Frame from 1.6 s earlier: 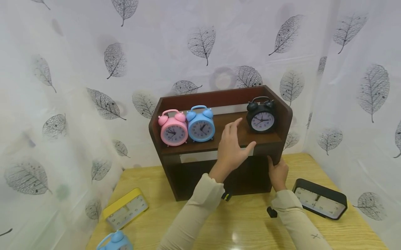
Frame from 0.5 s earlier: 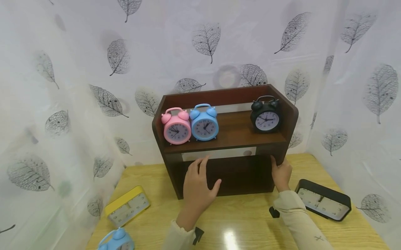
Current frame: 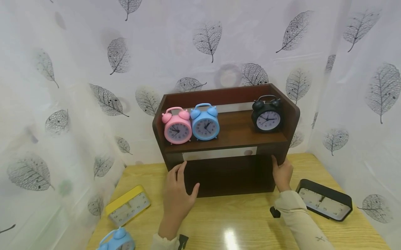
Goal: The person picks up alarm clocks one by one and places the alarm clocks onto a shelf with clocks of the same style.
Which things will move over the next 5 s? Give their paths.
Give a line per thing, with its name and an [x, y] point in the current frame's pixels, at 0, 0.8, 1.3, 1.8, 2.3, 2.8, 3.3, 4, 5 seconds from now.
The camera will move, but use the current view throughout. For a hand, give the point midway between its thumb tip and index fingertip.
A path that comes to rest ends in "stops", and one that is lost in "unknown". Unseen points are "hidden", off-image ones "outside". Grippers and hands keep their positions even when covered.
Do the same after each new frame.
left hand: [192, 173] [153, 197] [134, 209] [119, 222] [114, 234] [118, 236] [117, 236] [117, 237] [107, 242]

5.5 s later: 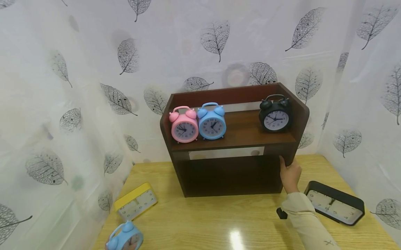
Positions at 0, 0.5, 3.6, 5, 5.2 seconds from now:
light blue twin-bell alarm clock: hidden hidden hidden [165, 193] [172, 188]

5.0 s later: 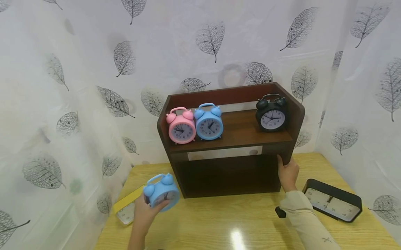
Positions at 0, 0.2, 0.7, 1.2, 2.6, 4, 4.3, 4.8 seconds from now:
light blue twin-bell alarm clock: [163, 194] [170, 188] [190, 177] [211, 164] [246, 128] stops
left hand: [162, 193] [169, 188] [188, 176] [210, 162] [244, 126] [242, 122] [242, 121] [239, 120]

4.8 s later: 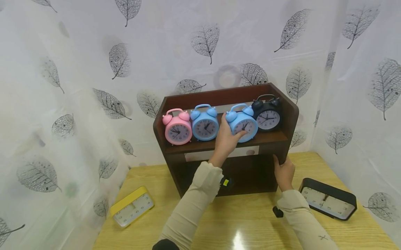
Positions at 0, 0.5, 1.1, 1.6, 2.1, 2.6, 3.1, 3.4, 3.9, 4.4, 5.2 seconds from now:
left hand: [235, 121] [234, 120] [232, 119] [232, 117] [231, 116] [231, 116] [231, 117] [232, 120] [235, 126] [239, 135] [231, 161]

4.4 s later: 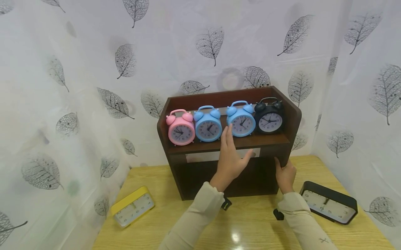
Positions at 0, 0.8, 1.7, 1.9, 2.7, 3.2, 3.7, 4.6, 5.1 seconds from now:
left hand: [242, 137] [234, 162] [187, 178] [173, 180] [143, 192] [142, 191] [140, 191] [140, 192] [137, 196]

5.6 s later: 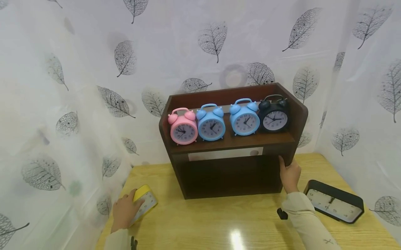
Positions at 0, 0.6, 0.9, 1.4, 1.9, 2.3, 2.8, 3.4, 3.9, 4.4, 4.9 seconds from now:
left hand: [139, 196] [136, 197] [133, 200] [132, 202] [131, 206] [130, 208] [124, 213] [134, 216] [136, 217] [134, 214] [139, 218]

